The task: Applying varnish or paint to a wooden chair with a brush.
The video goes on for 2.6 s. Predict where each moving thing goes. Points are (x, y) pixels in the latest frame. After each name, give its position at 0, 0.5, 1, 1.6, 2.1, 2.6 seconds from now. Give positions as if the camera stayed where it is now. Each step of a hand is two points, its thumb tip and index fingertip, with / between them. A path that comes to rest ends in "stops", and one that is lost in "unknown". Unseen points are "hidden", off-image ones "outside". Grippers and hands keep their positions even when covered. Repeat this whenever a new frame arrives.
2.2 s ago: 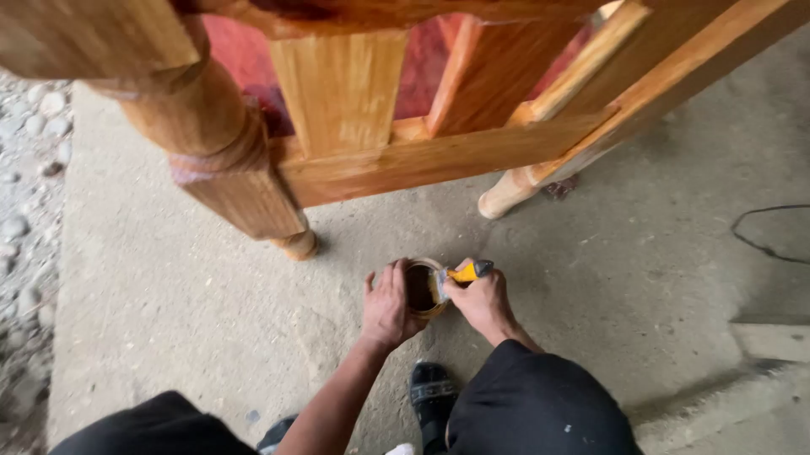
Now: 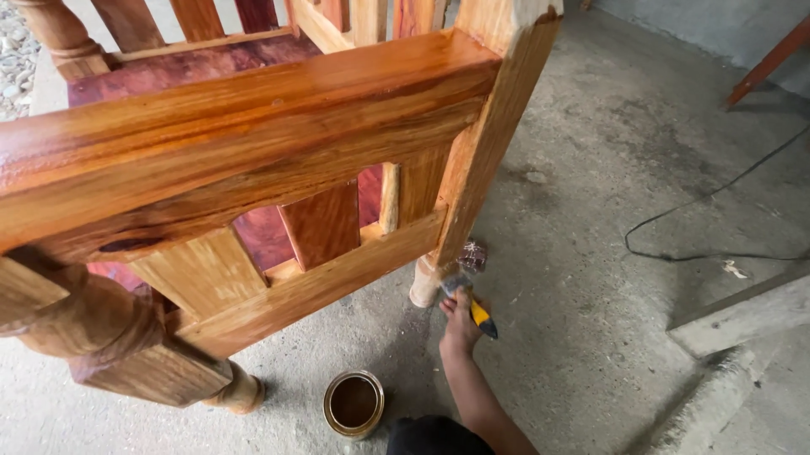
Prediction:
yellow-handled paintbrush: (471, 303) (506, 265) (452, 320) (432, 302) (427, 299) (485, 293)
right hand: (462, 288)/(466, 292) (497, 251)/(496, 254) (445, 309)/(456, 309) (425, 293)/(432, 288) (422, 292)/(430, 290) (473, 292)/(482, 289)

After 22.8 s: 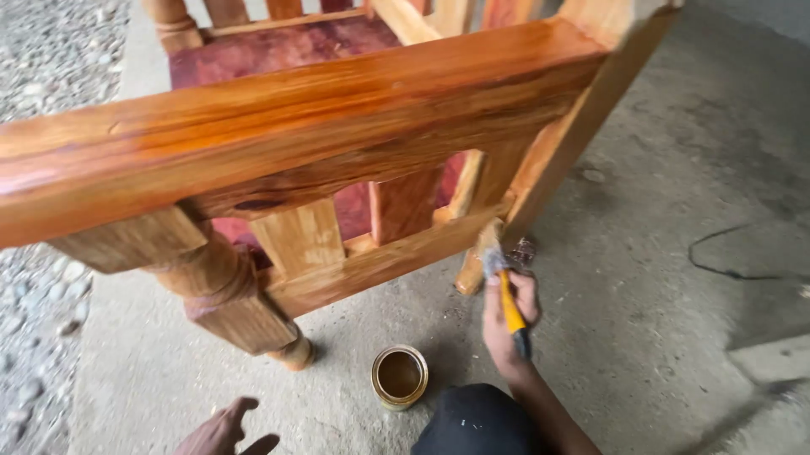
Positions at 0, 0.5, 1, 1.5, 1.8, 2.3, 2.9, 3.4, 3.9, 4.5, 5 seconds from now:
yellow-handled paintbrush: (505, 288) (434, 294) (432, 305) (468, 297) (336, 342) (417, 322) (405, 340) (381, 331) (352, 309) (364, 282) (364, 316)
open metal varnish can: (400, 377) (400, 377) (400, 377) (395, 374) (390, 389) (375, 391) (363, 398) (359, 408) (367, 400) (369, 396) (361, 386)
left hand: (278, 438)/(258, 397) (361, 437)/(335, 362) (412, 433)/(373, 358) (409, 405)/(369, 350) (399, 417)/(368, 369) (393, 419)/(352, 366) (389, 427)/(348, 364) (387, 437)/(353, 365) (387, 425)/(368, 354) (404, 420)/(357, 354) (401, 403)/(333, 359)
right hand: (484, 280)/(491, 278) (422, 293)/(426, 284) (415, 298)/(427, 291) (458, 284)/(469, 281) (328, 335)/(337, 327) (389, 310)/(397, 302) (388, 331)/(394, 324) (369, 316)/(377, 315) (333, 299)/(344, 289) (346, 292)/(351, 287) (352, 306)/(356, 303)

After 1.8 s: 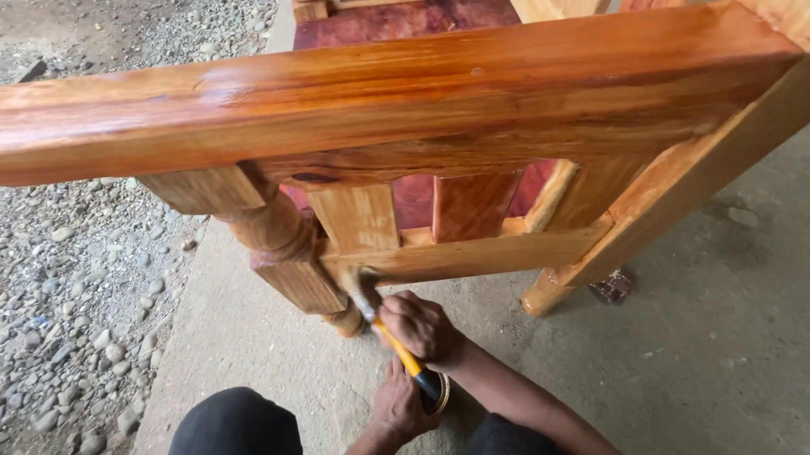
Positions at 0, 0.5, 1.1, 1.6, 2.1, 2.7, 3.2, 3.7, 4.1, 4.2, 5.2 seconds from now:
yellow-handled paintbrush: (386, 331) (471, 335) (455, 349) (432, 334) (404, 309) (422, 284) (417, 315) (454, 302) (449, 259) (467, 255) (568, 262)
open metal varnish can: (430, 389) (414, 387) (401, 389) (396, 397) (405, 393) (408, 389) (403, 378) (400, 396) (408, 387) (412, 387) (463, 346)
left hand: (434, 418)/(415, 361) (427, 419)/(400, 353) (421, 425)/(396, 350) (417, 433)/(401, 353) (420, 421)/(417, 347) (438, 423)/(407, 343) (438, 405)/(384, 341) (432, 419)/(369, 379) (433, 404)/(376, 376) (433, 405)/(377, 378) (460, 346)/(377, 329)
right hand: (380, 321)/(390, 317) (445, 315)/(455, 308) (440, 334)/(448, 329) (423, 315)/(431, 317) (388, 293)/(400, 287) (403, 289)/(409, 285) (408, 301)/(412, 299) (436, 288)/(448, 283) (426, 259)/(443, 267) (438, 255)/(446, 263) (547, 259)/(543, 260)

